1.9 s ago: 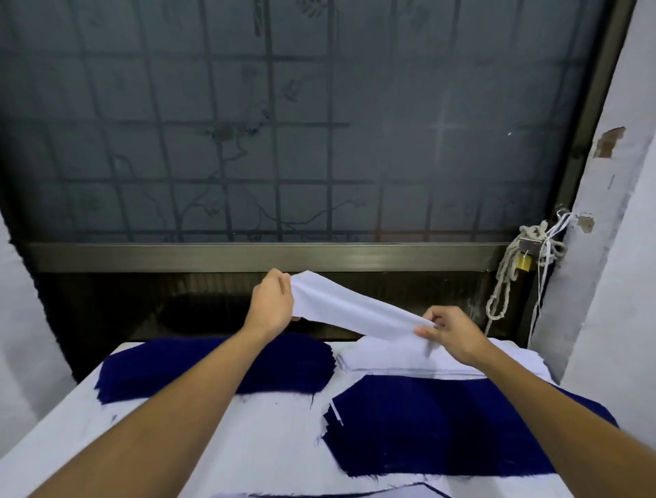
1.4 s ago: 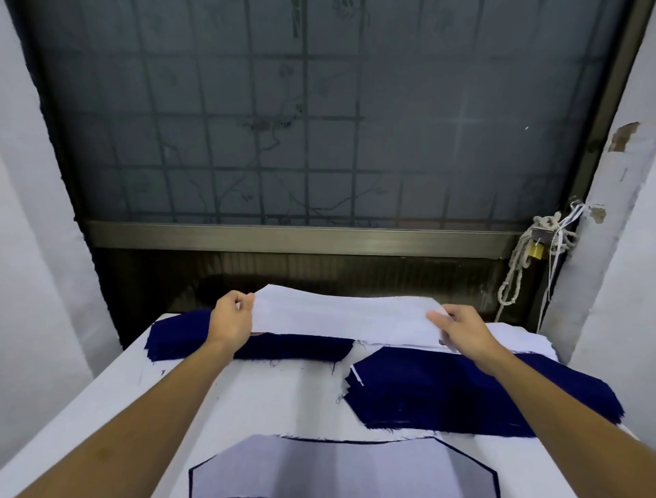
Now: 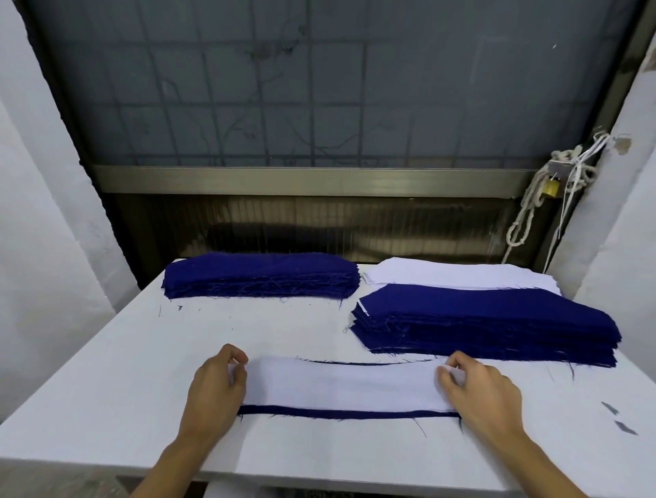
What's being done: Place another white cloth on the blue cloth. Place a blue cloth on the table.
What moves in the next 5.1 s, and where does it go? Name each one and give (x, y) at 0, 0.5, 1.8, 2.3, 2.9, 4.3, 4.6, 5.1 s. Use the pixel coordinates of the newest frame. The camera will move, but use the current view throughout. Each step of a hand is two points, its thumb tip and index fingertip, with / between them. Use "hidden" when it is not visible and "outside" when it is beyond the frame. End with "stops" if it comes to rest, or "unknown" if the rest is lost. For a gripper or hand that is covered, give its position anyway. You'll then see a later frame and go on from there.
blue cloth piece: (262, 266) (262, 266) (262, 266) (269, 261) (274, 255) (334, 270) (340, 314) (349, 377)
left hand: (234, 367)/(244, 365) (234, 375)/(242, 365) (256, 261)/(253, 257) (262, 270)/(263, 272) (246, 263)/(239, 258) (243, 254)/(242, 254) (237, 288)/(239, 298) (239, 353)/(237, 366)
right hand: (450, 369)/(455, 381) (458, 370)/(449, 364) (336, 255)/(335, 257) (293, 260)/(291, 243) (319, 252)/(319, 252) (422, 259)/(416, 264) (441, 305)/(435, 314) (444, 361)/(443, 365)

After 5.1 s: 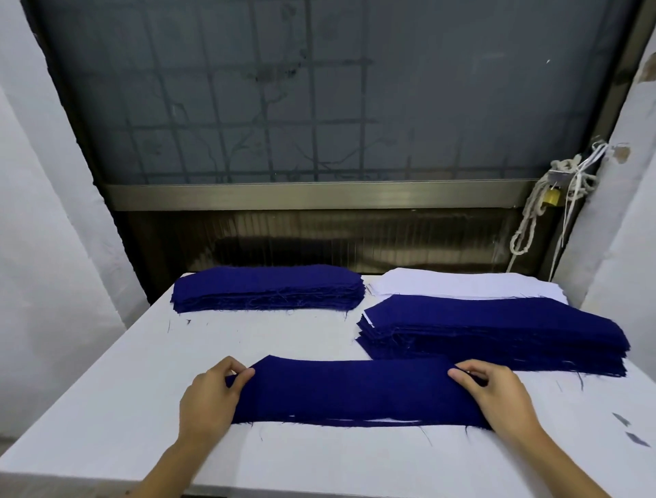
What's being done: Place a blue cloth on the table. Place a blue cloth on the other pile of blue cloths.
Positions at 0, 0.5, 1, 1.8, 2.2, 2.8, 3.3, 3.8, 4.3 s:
blue cloth piece: (356, 389) (355, 397) (355, 397) (386, 340) (453, 305) (462, 324) (452, 320) (488, 325) (488, 325)
left hand: (247, 367)/(245, 380) (238, 375)/(243, 379) (258, 374)/(242, 394) (287, 327)/(290, 320) (359, 284)/(377, 282) (371, 319)/(377, 308) (359, 304)/(367, 300) (316, 273)/(315, 273) (276, 276)/(271, 270)
right hand: (450, 372)/(449, 376) (455, 375)/(453, 372) (445, 379)/(459, 376) (520, 340)/(508, 335) (594, 307)/(561, 302) (591, 332)/(577, 315) (575, 309)/(565, 308) (413, 272)/(407, 271) (339, 269)/(338, 269)

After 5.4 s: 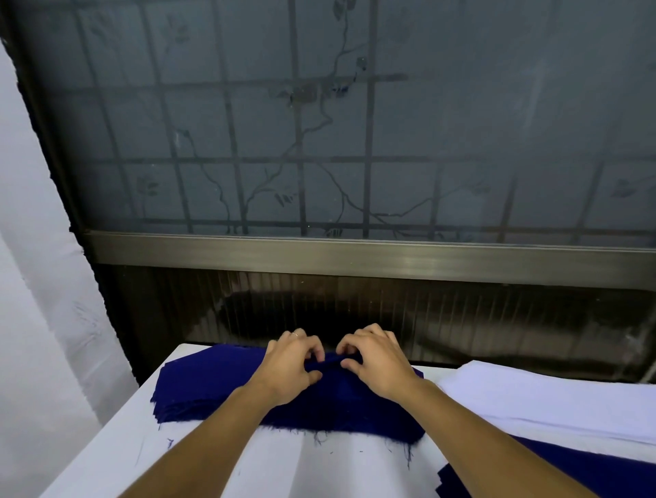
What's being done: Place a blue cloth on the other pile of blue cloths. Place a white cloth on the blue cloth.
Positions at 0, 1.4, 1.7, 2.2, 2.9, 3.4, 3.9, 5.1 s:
blue cloth piece: (308, 380) (319, 366) (326, 343) (392, 434) outside outside outside hidden
left hand: (321, 371)/(324, 362) (240, 353)/(241, 341) (222, 313)/(229, 321) (241, 380)/(238, 396) outside outside outside (471, 377)/(459, 371)
right hand: (340, 357)/(335, 345) (404, 331)/(401, 335) (441, 330)/(427, 324) (550, 386)/(539, 394) outside outside outside (507, 388)/(514, 388)

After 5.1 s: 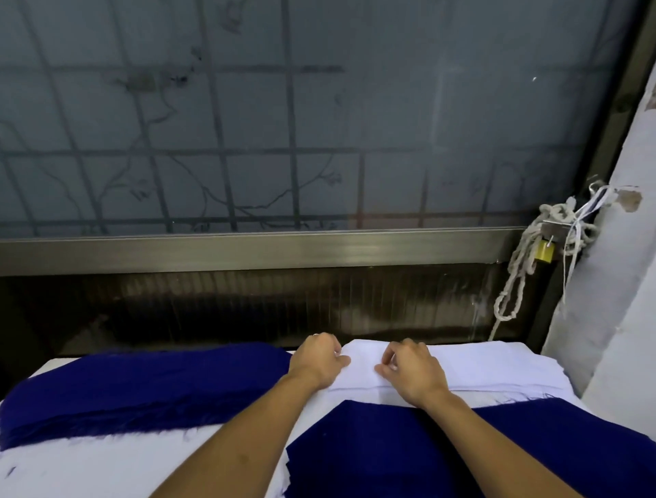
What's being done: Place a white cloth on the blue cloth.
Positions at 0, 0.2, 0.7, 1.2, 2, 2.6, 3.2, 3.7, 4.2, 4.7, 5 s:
white cloth piece: (451, 366) (451, 366) (451, 363) (448, 363) (317, 328) (245, 378) outside outside outside outside outside
left hand: (347, 354)/(340, 350) (354, 360)/(346, 351) (352, 343)/(349, 340) (362, 333)/(360, 338) (215, 288)/(210, 312) (74, 337)/(73, 361) outside outside outside outside outside
right hand: (377, 360)/(384, 359) (375, 362)/(383, 359) (375, 363)/(383, 356) (372, 338)/(372, 320) (388, 341)/(397, 351) (407, 359)/(414, 404) outside outside outside outside outside

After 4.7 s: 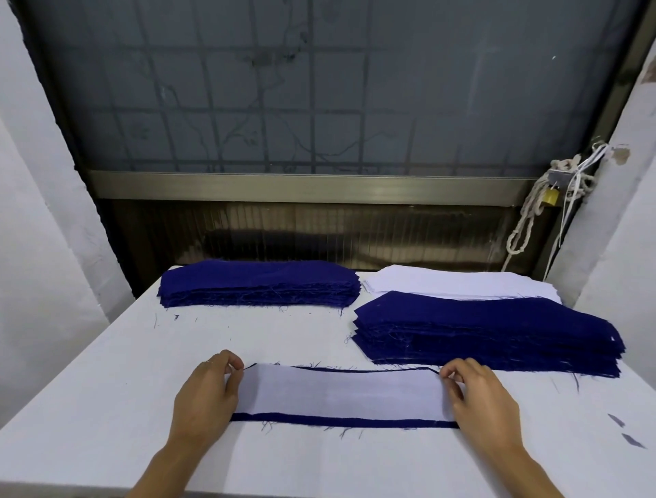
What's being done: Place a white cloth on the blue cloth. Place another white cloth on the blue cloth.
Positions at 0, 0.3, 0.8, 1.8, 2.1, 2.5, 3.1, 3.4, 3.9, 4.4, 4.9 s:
white cloth piece: (461, 282) (461, 282) (461, 282) (461, 282) (461, 282) (467, 273) (462, 271) (428, 259) (390, 227) (345, 251) (340, 299)
left hand: (232, 372)/(236, 373) (227, 377)/(237, 372) (260, 331)/(259, 319) (393, 271)/(387, 267) (392, 271)/(385, 261) (388, 265)/(387, 266) (399, 256)/(398, 258) (397, 235)/(391, 245) (319, 207)/(320, 222) (248, 230)/(254, 240) (232, 276)/(237, 286)
right hand: (449, 381)/(442, 379) (457, 380)/(446, 378) (460, 338)/(452, 331) (415, 275)/(415, 277) (416, 274)/(417, 272) (420, 272)/(421, 270) (412, 261)/(410, 249) (425, 255)/(426, 259) (441, 240)/(434, 247) (430, 248)/(434, 269) (441, 290)/(447, 317)

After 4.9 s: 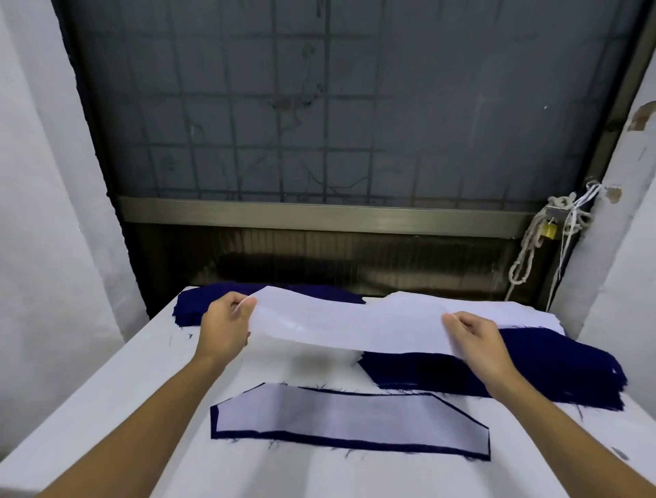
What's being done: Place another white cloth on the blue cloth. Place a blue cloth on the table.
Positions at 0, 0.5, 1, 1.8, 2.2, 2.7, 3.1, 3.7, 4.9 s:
white cloth piece: (348, 324) (348, 415) (348, 419) (342, 416) stops
blue cloth piece: (241, 291) (241, 291) (241, 291) (241, 291) (241, 291) (270, 295) (270, 292) (269, 284) (314, 310)
left hand: (248, 300)/(252, 309) (246, 387)/(244, 392) (245, 393)/(242, 390) (248, 298)/(246, 298) (254, 293)/(249, 287) (256, 298)/(251, 297) (259, 300)/(260, 304) (262, 281)/(262, 274) (218, 291)/(222, 293)
right hand: (444, 319)/(450, 345) (442, 400)/(442, 389) (453, 416)/(439, 404) (377, 307)/(371, 307) (337, 289)/(333, 291) (313, 291)/(313, 286) (295, 293)/(297, 272) (288, 281)/(290, 276) (412, 293)/(403, 297)

